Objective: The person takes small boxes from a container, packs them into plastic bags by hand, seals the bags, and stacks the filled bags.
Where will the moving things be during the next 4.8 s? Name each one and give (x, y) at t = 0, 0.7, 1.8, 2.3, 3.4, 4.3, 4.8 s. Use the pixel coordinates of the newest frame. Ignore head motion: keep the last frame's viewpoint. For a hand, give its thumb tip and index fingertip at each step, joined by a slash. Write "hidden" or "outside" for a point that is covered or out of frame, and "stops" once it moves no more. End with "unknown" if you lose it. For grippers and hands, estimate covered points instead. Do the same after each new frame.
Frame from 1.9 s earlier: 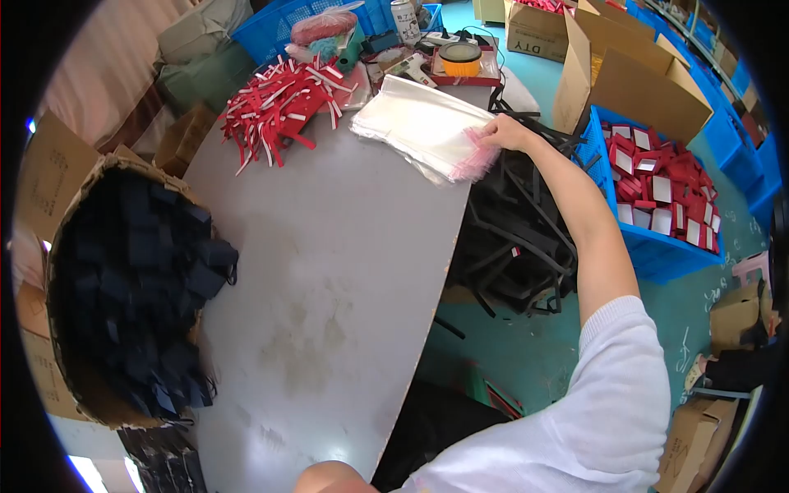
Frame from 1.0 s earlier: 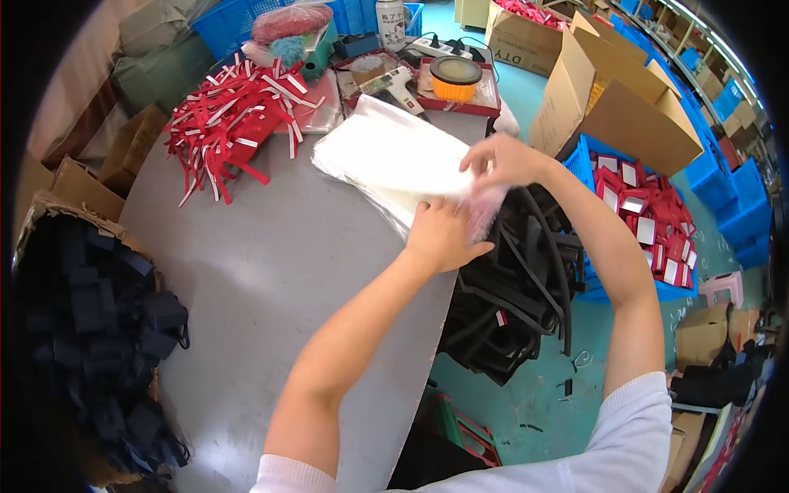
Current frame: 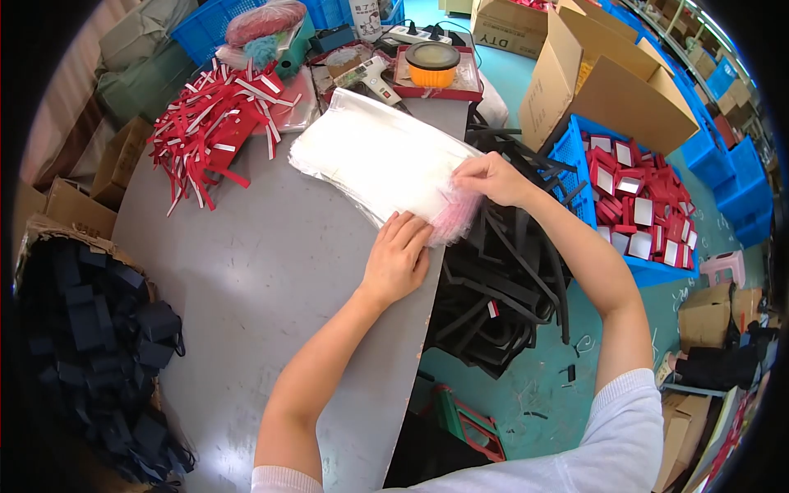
thick stack of clear plastic bags: (386, 164) (386, 169) (397, 190) (405, 190) (344, 186) (365, 166) (365, 166)
thin bunch of clear plastic bags: hidden hidden (363, 117) (371, 116) (477, 152) (462, 304) (256, 490)
left hand: (425, 251)/(433, 228) (412, 249)/(416, 240) (441, 178)/(445, 164) (429, 164)/(446, 142) (354, 165)/(364, 162) (236, 397)/(344, 353) outside
right hand: (461, 187)/(458, 186) (446, 219)/(446, 184) (430, 82)/(438, 87) (426, 76)/(438, 81) (547, 58)/(541, 68) outside outside

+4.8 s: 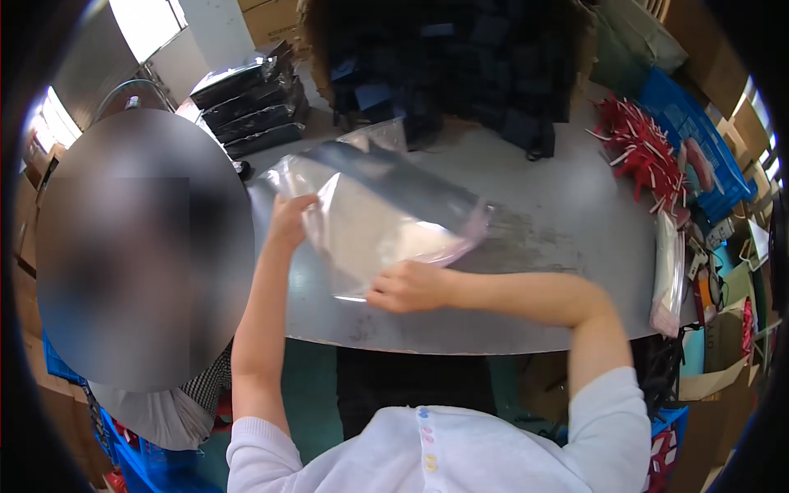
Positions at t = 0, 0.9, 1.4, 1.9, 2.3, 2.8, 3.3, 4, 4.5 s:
thin bunch of clear plastic bags: (376, 219) (311, 260) (301, 242) (294, 235) stops
clear self-seal plastic bag: hidden hidden hidden hidden hidden hidden (311, 232) (371, 282) (377, 262)
small navy box with handles: hidden hidden (490, 145) (457, 157) (503, 220) (496, 208) (435, 251) (468, 272) (366, 232)
small navy box with handles: hidden hidden (449, 124) (411, 127) (429, 247) (442, 266) (426, 274) (470, 297) (367, 253)
left hand: (319, 198)/(315, 184) (241, 249)/(212, 230) (363, 172)/(359, 144) (415, 148)/(401, 114) (442, 271)/(424, 222) (395, 264)/(387, 253) (339, 237)/(337, 240) (380, 277)/(381, 272) (413, 304)/(408, 286)
right hand: (387, 299)/(388, 294) (427, 103)/(422, 93) (500, 149)/(499, 132) (455, 168)/(448, 140) (537, 213)/(535, 191) (481, 224)/(509, 203) (425, 281)/(441, 237) (492, 312)/(464, 268) (373, 272)/(371, 227)

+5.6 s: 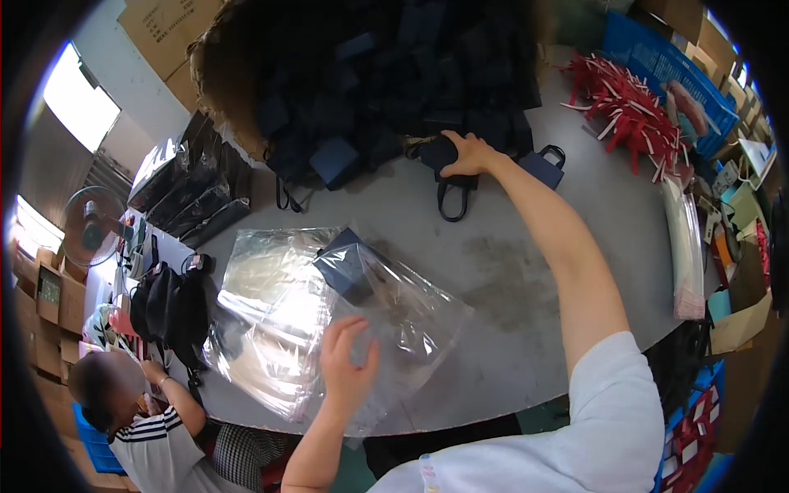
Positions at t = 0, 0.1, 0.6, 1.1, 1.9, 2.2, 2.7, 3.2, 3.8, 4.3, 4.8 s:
clear self-seal plastic bag: (385, 320) (385, 320) (386, 323) (382, 350) (379, 339) (380, 324) (381, 311) (381, 311) (386, 318) (359, 333) (374, 330)
small navy box with handles: (440, 153) (443, 159) (435, 172) (502, 304) (319, 327) (325, 292) stops
small navy box with handles: (460, 173) (454, 186) (438, 196) (524, 353) (325, 361) hidden hidden hidden hidden hidden hidden
small navy box with handles: (541, 171) (541, 171) (541, 171) (541, 171) (541, 171) (541, 171) (535, 163) (557, 216) (524, 294) (364, 371) (315, 345)
small navy box with handles: (334, 161) (334, 161) (334, 161) (334, 161) (334, 161) (334, 161) (342, 157) (524, 302) (508, 321) (364, 404) (320, 375)
left hand: (370, 344)/(361, 327) (372, 347)/(364, 330) (378, 385)/(367, 365) (360, 394)/(360, 391) (319, 404)/(321, 401) (318, 392)/(312, 386) (346, 180)/(324, 145) (531, 332)/(523, 276) (379, 382)/(374, 377) (338, 403)/(333, 404) (339, 413)/(335, 418)
right hand: (447, 177)/(448, 128) (450, 179)/(453, 137) (453, 202)/(431, 162) (529, 362)/(490, 306) (321, 364)/(313, 325) (346, 342)/(336, 296) (520, 168)/(547, 144) (551, 240)/(576, 198) (521, 334)/(530, 285) (381, 408)/(346, 367) (322, 386)/(308, 345)

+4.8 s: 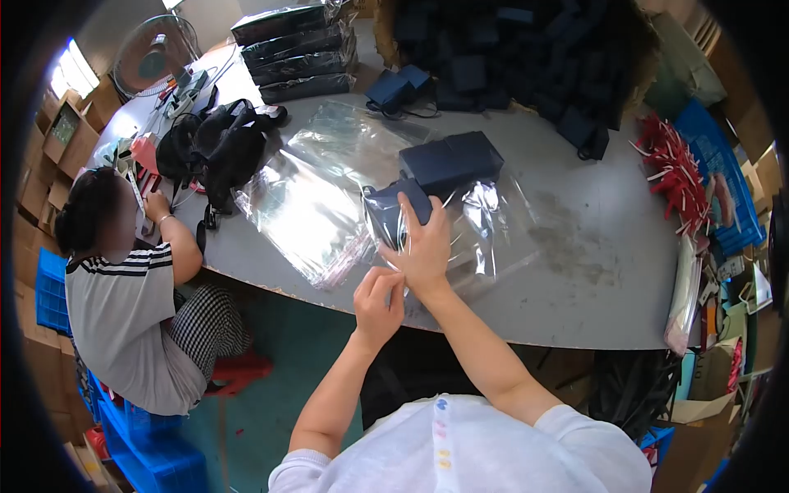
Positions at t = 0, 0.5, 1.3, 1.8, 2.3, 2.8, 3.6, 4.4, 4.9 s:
clear self-seal plastic bag: (450, 222) (448, 220) (448, 220) (448, 220) (448, 220) (450, 223) (443, 221) (473, 197) (473, 197)
small navy box with handles: hidden hidden (562, 137) (597, 240) (573, 283) (621, 279) (495, 201) (490, 184) (490, 184)
small navy box with handles: hidden hidden (499, 110) (547, 300) (546, 300) (617, 302) (496, 226) hidden hidden
small navy box with handles: hidden hidden (521, 174) (521, 174) (521, 174) (521, 174) (521, 174) (521, 174) (537, 185)
small navy box with handles: hidden hidden hidden (525, 142) (525, 142) (525, 142) (525, 142) (515, 147) (528, 169)
left hand: (403, 278)/(400, 280) (400, 282)/(391, 256) (498, 123)/(498, 88) (524, 308)/(566, 326) (437, 261)/(466, 224) (445, 251)/(453, 233) (476, 310)/(479, 280) (525, 155)/(524, 127) (559, 189)/(567, 171)
right hand: (387, 250)/(405, 197) (458, 293)/(433, 274) (560, 133)/(571, 125) (593, 268)/(599, 226) (571, 319)/(577, 275) (626, 314)/(618, 268) (493, 243)/(515, 215) (584, 197)/(596, 175) (601, 159)/(606, 128)

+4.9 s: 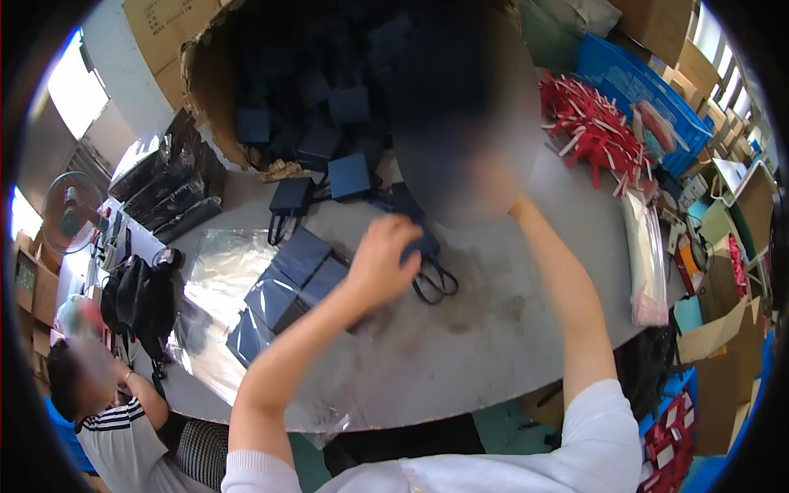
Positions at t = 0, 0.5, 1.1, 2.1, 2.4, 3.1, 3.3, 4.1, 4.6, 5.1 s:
clear self-seal plastic bag: (314, 314) (314, 314) (308, 328) (327, 321) (327, 321) (312, 326) (308, 337) (287, 376) (295, 363) (292, 361)
small navy box with handles: hidden (425, 204) (387, 369) (314, 333) stops
small navy box with handles: (417, 240) (403, 253) (414, 390) hidden hidden hidden hidden hidden hidden hidden
small navy box with handles: (404, 202) (404, 202) (404, 202) (402, 262) (482, 241) (490, 298) (472, 328) (328, 433) (322, 395) (294, 377)
small navy box with handles: (349, 176) (349, 176) (349, 176) (349, 176) (367, 171) (458, 348) (449, 355) (324, 469) (304, 432) hidden
left hand: (415, 259)/(418, 233) (334, 391)/(328, 359) (303, 377)/(301, 369) (351, 216)/(329, 184) (388, 193)/(356, 162) (370, 308)/(326, 273) (358, 376)/(325, 339) (281, 433)/(272, 430) (298, 425)/(293, 427) (317, 431)/(314, 437)
right hand: (465, 191)/(461, 147) (436, 219)/(417, 181) (405, 402)/(377, 358) (428, 267)/(390, 241) (483, 258)/(483, 220) (483, 329)/(506, 286) (459, 361)/(477, 319) (348, 464)/(314, 430) (317, 431)/(306, 393) (334, 428)/(313, 414)

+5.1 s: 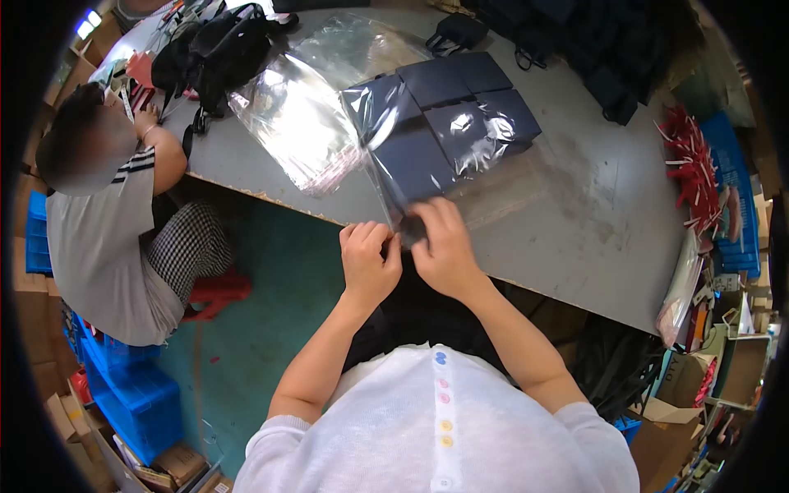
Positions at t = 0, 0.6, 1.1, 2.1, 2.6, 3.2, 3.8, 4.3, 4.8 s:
clear self-seal plastic bag: (440, 138) (445, 123) (440, 125) (440, 130) (441, 115) (433, 112) outside outside outside
small navy box with handles: (378, 105) (378, 105) (378, 105) (378, 105) (380, 80) (375, 85) hidden hidden hidden
small navy box with handles: (507, 117) (507, 117) (507, 117) (507, 117) (499, 131) (495, 130) hidden hidden hidden
small navy box with handles: (462, 133) (462, 133) (462, 133) (462, 133) (443, 127) (440, 128) hidden hidden hidden
small navy box with handles: (413, 163) (384, 132) (384, 132) (384, 132) (380, 128) (379, 132) hidden hidden hidden
small navy box with handles: (461, 32) (461, 32) (461, 32) (461, 32) (461, 32) (461, 32) (461, 32) (461, 36) (531, 83)
left hand: (399, 237)/(392, 243) (468, 241)/(472, 220) (462, 236)/(467, 228) (330, 290)/(332, 278) (348, 195)/(345, 191) (344, 131)/(344, 130) outside (377, 36)/(381, 31) (524, 27)/outside
right hand: (430, 239)/(420, 209) (443, 187)/(453, 168) (477, 103)/(479, 102) (527, 113)/(519, 97) (547, 176)/(543, 172) (523, 128)/(517, 140) outside (481, 32)/(439, 15) (539, 95)/(533, 59)

